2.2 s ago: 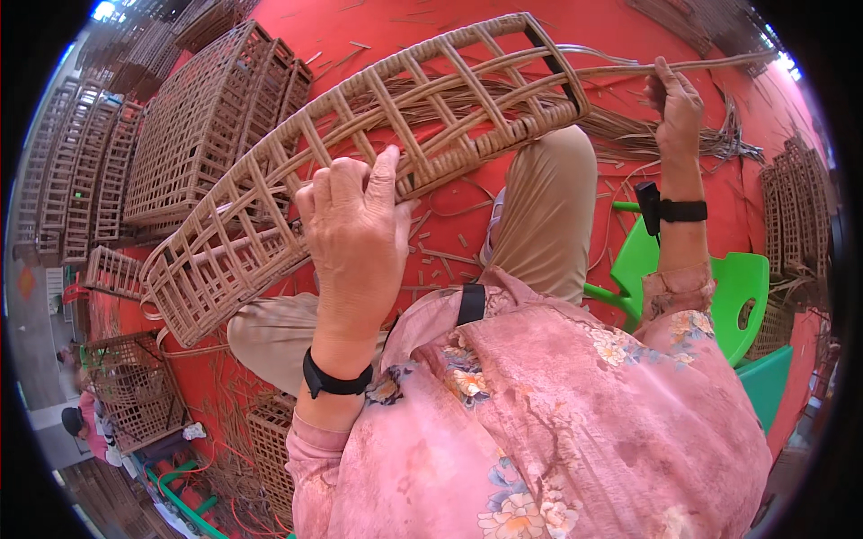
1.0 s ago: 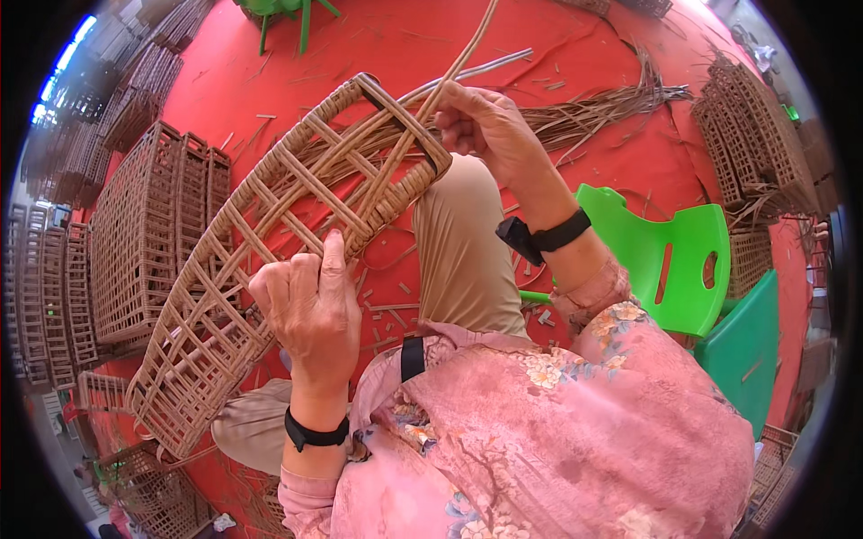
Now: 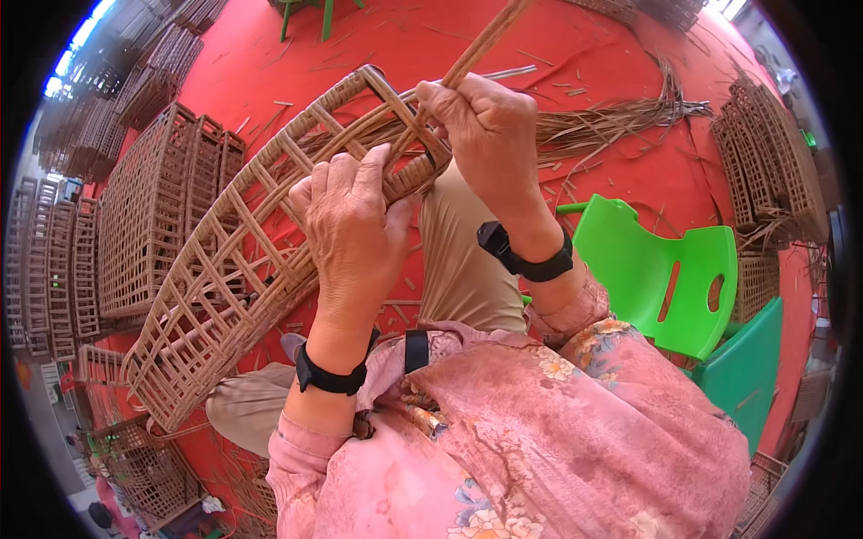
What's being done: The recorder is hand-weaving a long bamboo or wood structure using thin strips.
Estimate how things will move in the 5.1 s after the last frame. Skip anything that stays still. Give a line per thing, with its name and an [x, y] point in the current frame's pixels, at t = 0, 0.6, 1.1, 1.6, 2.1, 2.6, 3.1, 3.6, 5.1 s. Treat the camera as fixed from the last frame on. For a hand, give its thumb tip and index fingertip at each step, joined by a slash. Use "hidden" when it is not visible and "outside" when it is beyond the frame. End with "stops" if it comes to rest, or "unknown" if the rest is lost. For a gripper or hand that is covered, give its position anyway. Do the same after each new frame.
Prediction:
long woven lattice frame: [263, 229] [279, 234] [258, 253] [258, 260] [256, 256] [239, 279] [237, 280] [276, 274] [254, 326]
thin brown weaving strip: [445, 84] [512, 126] [492, 129] [498, 123] [438, 155] hidden hidden hidden hidden
thin brown weaving strip: hidden hidden hidden hidden hidden [155, 438] [155, 438] [155, 438] [208, 469]
left hand: [407, 202]/[386, 151] [411, 211]/[400, 168] [378, 223]/[362, 193] [360, 263]/[340, 226] [312, 288]/[287, 259] [311, 289]/[286, 270] [219, 384]/[193, 367] [262, 397]/[241, 387] [223, 453]/[227, 463]
right hand: [430, 86]/[431, 93] [501, 121]/[490, 139] [508, 110]/[503, 127] [492, 120]/[496, 144] [361, 245]/[322, 231] [366, 219]/[345, 196] [427, 181]/[404, 166] [464, 135]/[440, 116] outside

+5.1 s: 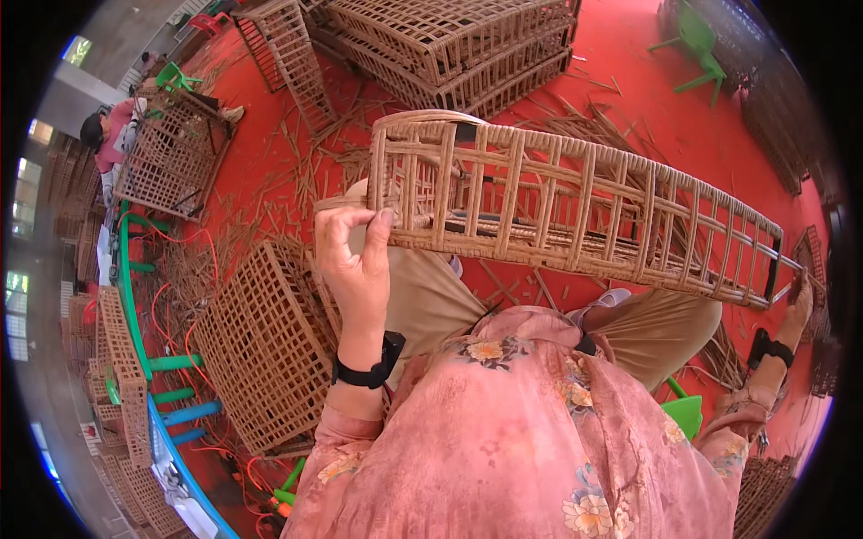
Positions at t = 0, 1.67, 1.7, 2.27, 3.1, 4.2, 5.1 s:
long woven lattice frame: [587, 206] [554, 196] [554, 196] [554, 196] [572, 189] [603, 202] [599, 196]
thin brown weaving strip: [337, 205] [423, 218] [422, 214] [343, 166] [331, 209] [442, 184] [465, 190]
left hand: [385, 217]/[372, 227] [300, 232]/[268, 189] [316, 235]/[276, 188] [322, 212]/[337, 202] [285, 222]/[285, 219] [431, 189]/[427, 164] [461, 195]/[455, 169]
right hand: [807, 276]/[803, 269] [652, 170]/[619, 177] [632, 168]/[602, 178] [516, 136]/[500, 110] [445, 183]/[461, 187] [496, 193]/[512, 205] [493, 197]/[491, 187]

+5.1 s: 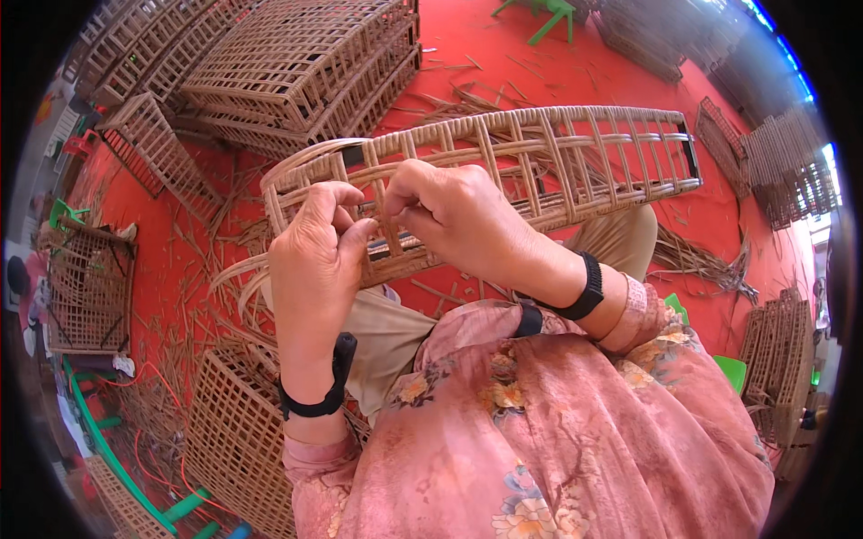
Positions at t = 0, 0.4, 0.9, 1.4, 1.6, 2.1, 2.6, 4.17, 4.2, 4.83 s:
long woven lattice frame: [506, 168] [502, 169] [504, 163] [514, 175] [510, 175] [533, 168] [537, 169] [563, 159] [564, 158] [580, 153]
thin brown weaving strip: [375, 220] [442, 195] [455, 199] [491, 194] [504, 197] [587, 182] [554, 185] [600, 175] [600, 177] [668, 170]
left hand: [373, 227]/[357, 204] [431, 202]/[408, 171] [443, 201]/[438, 167] [484, 205]/[472, 163] [500, 204]/[485, 164] [570, 189]/[559, 163] [547, 189]/[539, 158] [595, 171]/[583, 148] [597, 171]/[585, 149] [654, 171]/[648, 147]
right hand: [406, 215]/[400, 206] [484, 187]/[479, 179] [477, 196]/[468, 184] [542, 178]/[538, 165] [522, 187]/[517, 170] [616, 177]/[608, 159] [577, 174]/[574, 159] [613, 175]/[604, 154] [611, 177]/[603, 154] [684, 166]/[682, 145]

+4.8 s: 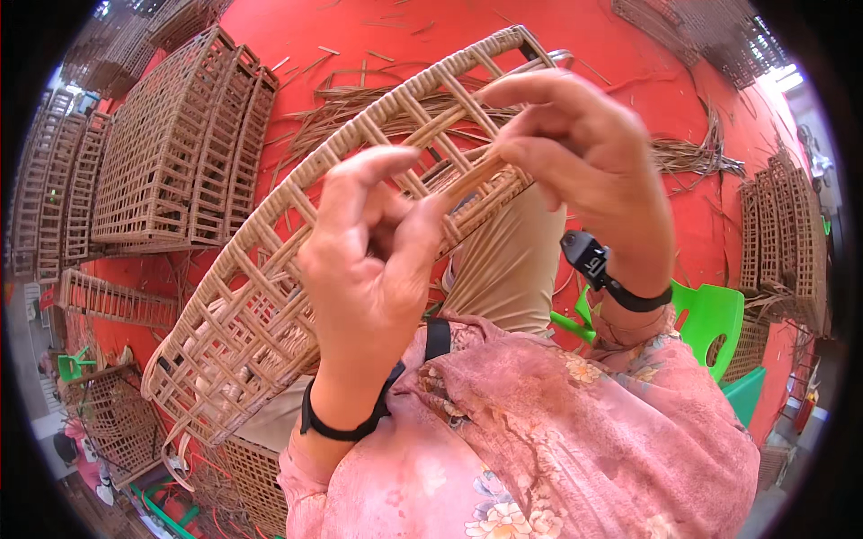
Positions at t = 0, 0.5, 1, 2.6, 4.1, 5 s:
long woven lattice frame: [330, 222] [352, 199] [370, 182] [310, 287] [251, 341] [223, 380]
thin brown weaving strip: [472, 178] [445, 184] [515, 132] hidden hidden hidden
left hand: [436, 202]/[414, 161] [425, 196]/[404, 172] [505, 145]/[489, 112] [387, 344]/[332, 308] [207, 400]/[203, 391] [218, 415]/[185, 381]
right hand: [514, 145]/[500, 104] [480, 155]/[470, 129] [553, 97]/[545, 81] unknown

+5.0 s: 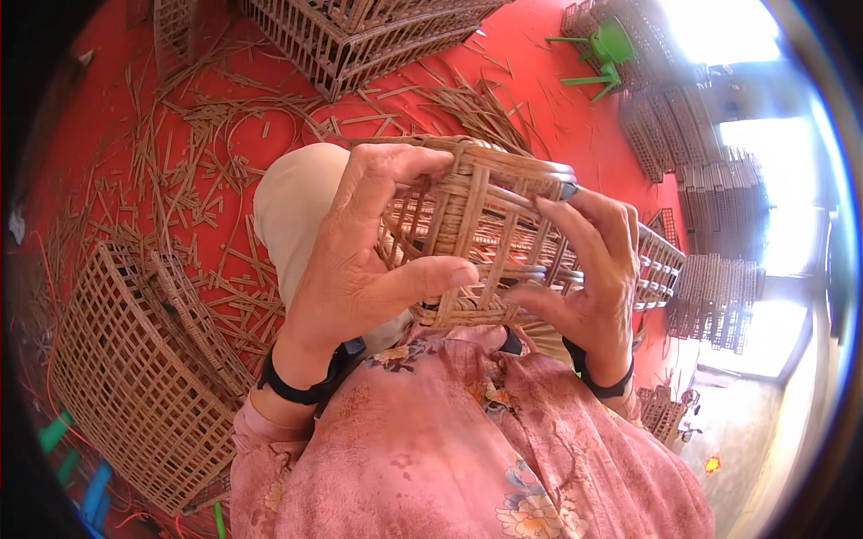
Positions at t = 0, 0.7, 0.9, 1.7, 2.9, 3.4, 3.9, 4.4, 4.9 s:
long woven lattice frame: [533, 240] [576, 260] [587, 263] [594, 267] [593, 265] [608, 276] stops
thin brown weaving strip: [519, 159] [519, 159] [519, 159] [519, 159] [517, 160] [702, 142] [453, 226] [307, 216] [440, 211]
left hand: [470, 263]/[445, 165] [453, 244]/[412, 212] [440, 241]/[404, 216] [482, 262]/[474, 237] [533, 173]/[536, 131] unknown
right hand: [520, 283]/[551, 208] [499, 277]/[519, 237] [492, 279]/[510, 247] [603, 294]/[634, 273] [564, 316]/[601, 273] [681, 343]/[669, 301] [646, 298]/[641, 293] [543, 277]/[536, 267] [565, 228]/[555, 212]

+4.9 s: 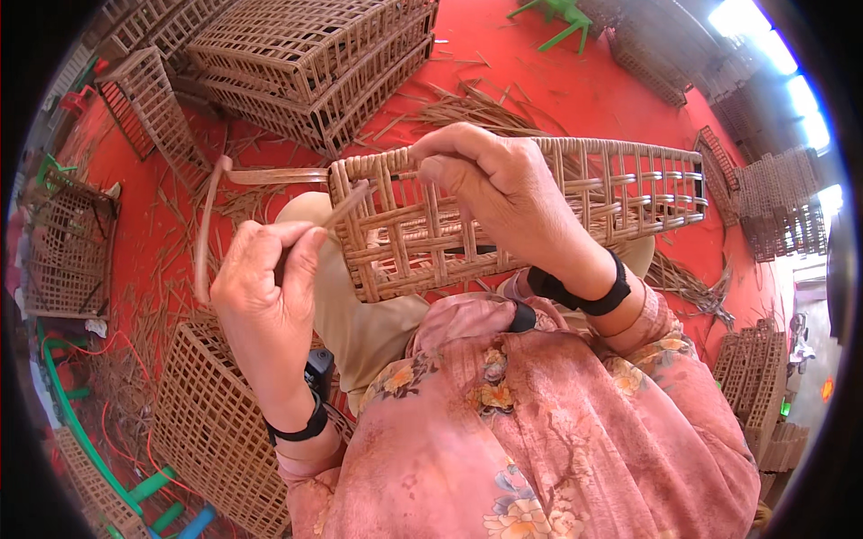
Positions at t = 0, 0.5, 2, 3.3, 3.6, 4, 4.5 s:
long woven lattice frame: [539, 202] [528, 194] [561, 208] [588, 204] [578, 197] [597, 198] [608, 197]
thin brown weaving strip: [337, 213] [346, 207] [445, 178] [582, 156] [536, 171] [581, 167] [580, 175]
left hand: [315, 231]/[301, 229] [322, 213]/[316, 211] [425, 186]/[420, 168] [576, 162]/[573, 142] [540, 173]/[536, 154] [554, 161]/[554, 141] [588, 175]/[590, 158]
right hand: [425, 179]/[423, 170] [427, 221]/[428, 202] [486, 169]/[485, 150] [624, 151]/[626, 126] [583, 177]/[582, 154] [622, 168]/[628, 146] [623, 172]/[621, 154]

